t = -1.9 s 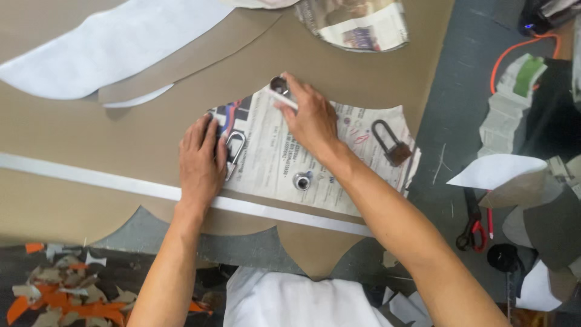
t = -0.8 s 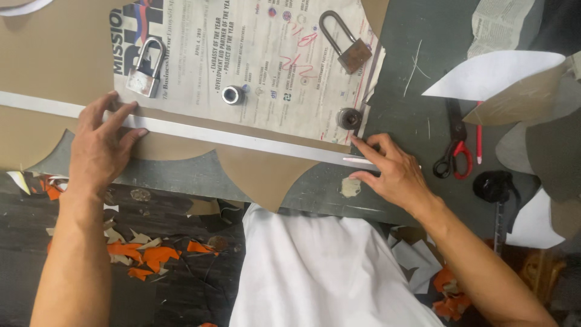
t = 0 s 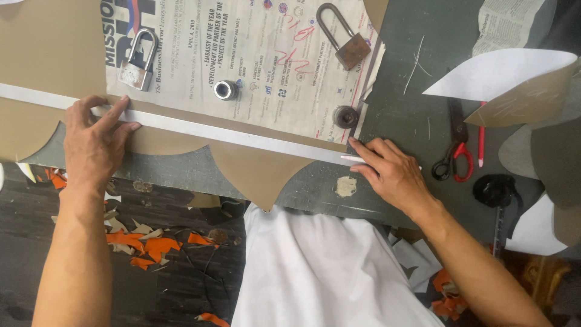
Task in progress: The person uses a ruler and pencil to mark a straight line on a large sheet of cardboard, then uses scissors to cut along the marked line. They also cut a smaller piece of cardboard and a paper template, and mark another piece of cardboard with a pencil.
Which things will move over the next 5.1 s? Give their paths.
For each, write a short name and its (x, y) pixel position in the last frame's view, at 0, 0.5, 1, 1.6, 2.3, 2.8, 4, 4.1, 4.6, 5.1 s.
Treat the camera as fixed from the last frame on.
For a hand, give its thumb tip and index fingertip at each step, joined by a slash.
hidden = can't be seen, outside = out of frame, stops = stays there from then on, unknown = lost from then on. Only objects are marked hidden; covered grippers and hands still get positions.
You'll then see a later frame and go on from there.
long metal ruler: (172, 124) (172, 125) (173, 125) (151, 121) (130, 121) (133, 120) (165, 128) (163, 127) (157, 128) (130, 123)
white marking pencil: (360, 160) (358, 160) (359, 161) (354, 159) (348, 164) (350, 164) (357, 160) (357, 159) (352, 158) (348, 158)
left hand: (136, 130)/(127, 106) (136, 130)/(127, 106) (138, 129)/(128, 104) (137, 127)/(123, 103) (129, 129)/(117, 102) (121, 126)/(104, 95) (130, 129)/(116, 104) (130, 128)/(116, 104) (128, 130)/(112, 106) (131, 131)/(117, 104)

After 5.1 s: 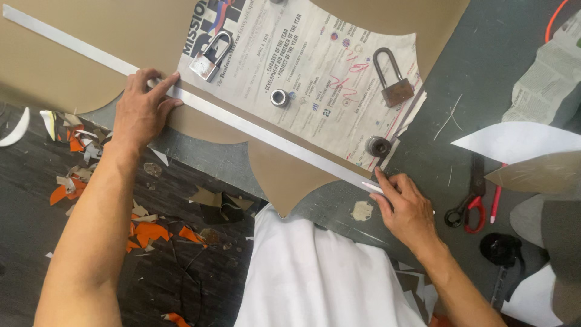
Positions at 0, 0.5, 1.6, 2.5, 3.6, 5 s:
long metal ruler: (186, 97) (204, 103) (187, 100) (195, 119) (215, 124) outside
white marking pencil: (376, 188) (382, 185) (255, 126) (201, 127) (391, 212) (514, 187)
left hand: (182, 105)/(178, 77) (184, 104)/(181, 79) (181, 108)/(172, 72) (187, 125)/(176, 92) (234, 170)/(208, 151) (386, 140)/(400, 128)
right hand: (373, 198)/(376, 170) (377, 196)/(381, 167) (285, 137)/(268, 127) (238, 126)/(219, 124) (381, 220)/(390, 213) (468, 177)/(478, 173)

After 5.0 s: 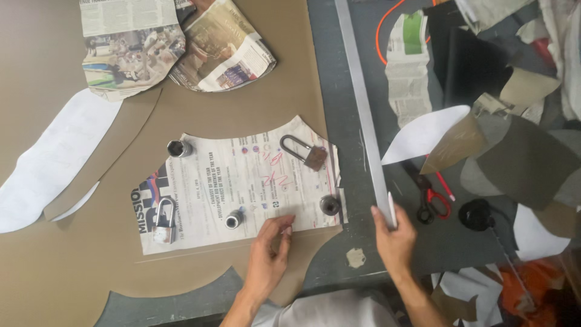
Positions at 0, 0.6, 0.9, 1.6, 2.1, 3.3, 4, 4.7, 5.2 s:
long metal ruler: (363, 104) (374, 92) (368, 114) stops
white marking pencil: (392, 209) (404, 176) (320, 200) stops
red and black scissors: (427, 193) (427, 193) (417, 192) (458, 240) (427, 233) (410, 201) (414, 201) (400, 193) (393, 188)
left hand: (287, 233)/(293, 220) (285, 227)/(290, 215) (283, 184)/(284, 170) (296, 144)/(285, 121) (297, 146)/(284, 121) (307, 148)/(289, 126) stops
right hand: (375, 212)/(383, 204) (395, 182)/(400, 173) (410, 209)/(416, 196) (458, 260)/(454, 221) (420, 263)/(412, 240) (378, 218)/(381, 205) (375, 217)/(381, 207) (360, 208)/(367, 198) (353, 204)/(361, 195)

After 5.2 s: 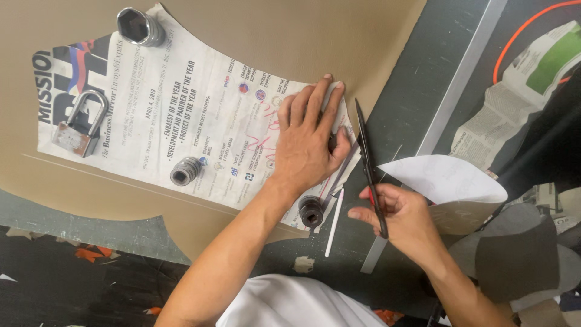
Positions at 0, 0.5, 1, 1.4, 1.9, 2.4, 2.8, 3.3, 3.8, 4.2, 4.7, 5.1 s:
red and black scissors: (370, 175) (371, 174) (370, 168) (369, 161) (367, 154) (369, 140) (403, 123) (461, 33) (470, 14) (474, 10) (479, 1) (473, 1)
left hand: (342, 132)/(337, 86) (342, 132)/(337, 86) (345, 132)/(339, 85) (344, 132)/(336, 86) (347, 131)/(339, 88) (353, 126)/(343, 85) (353, 119)/(349, 82) (364, 110)/(363, 74) (365, 104)/(366, 68) (367, 103)/(367, 64) (369, 101)/(370, 65) (371, 99)/(371, 63)
right hand: (354, 214)/(361, 201) (353, 211)/(362, 198) (353, 205)/(361, 193) (351, 199)/(360, 189) (348, 191)/(353, 181) (352, 178)/(358, 171) (411, 163)/(400, 158) (514, 61)/(486, 40) (524, 38)/(496, 19) (522, 35)/(502, 12) (526, 32)/(507, 6) (523, 34)/(502, 7)

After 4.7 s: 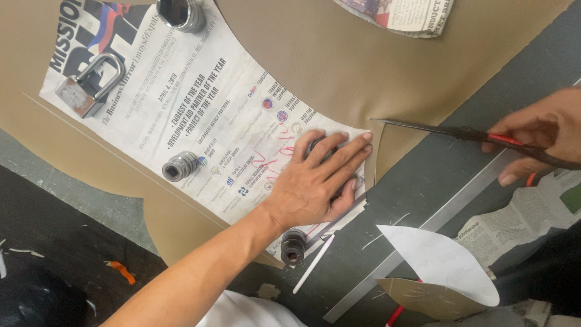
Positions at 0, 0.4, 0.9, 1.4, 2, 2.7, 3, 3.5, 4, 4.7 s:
red and black scissors: (472, 134) (468, 133) (457, 135) (445, 138) (429, 144) (420, 144) (414, 146) (398, 144) (386, 137) (364, 128)
left hand: (350, 180)/(365, 149) (353, 179)/(366, 148) (355, 179)/(365, 151) (355, 177)/(364, 150) (355, 178)/(358, 150) (315, 135)/(297, 99) (319, 137)/(292, 96) (321, 138)/(290, 92) (322, 139)/(289, 91) (325, 139)/(291, 90)
right hand: (499, 180)/(491, 150) (496, 181)/(488, 150) (485, 187)/(478, 154) (469, 191)/(471, 164) (443, 193)/(449, 167) (434, 197)/(445, 171) (416, 196)/(427, 170) (395, 193)/(411, 165) (383, 187)/(400, 155) (365, 181)/(375, 161)

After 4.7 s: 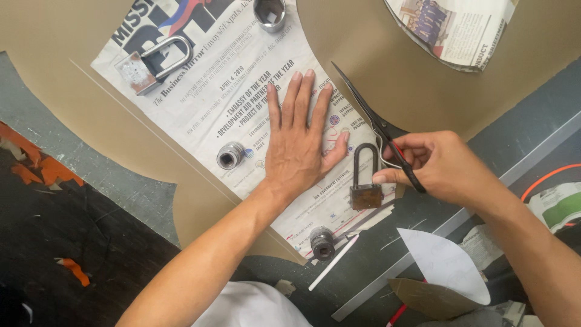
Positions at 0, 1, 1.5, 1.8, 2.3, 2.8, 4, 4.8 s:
red and black scissors: (381, 131) (372, 121) (373, 121) (372, 119) (373, 118) (364, 120) (341, 107) (326, 97)
large chrome socket: (270, 14) (270, 14) (269, 21) (269, 18) (269, 19) (267, 22) (267, 28) (264, 32)
left hand: (346, 136)/(326, 85) (275, 59)/outside (282, 44)/(283, 5) (284, 40)/outside (285, 37)/outside (281, 38)/outside (280, 42)/outside (278, 46)/outside
right hand: (378, 178)/(384, 162) (366, 170)/(372, 157) (361, 168)/(377, 153) (357, 167)/(371, 151) (360, 163)/(375, 147) (345, 163)/(361, 148) (316, 155)/(334, 144) (298, 145)/(315, 137)

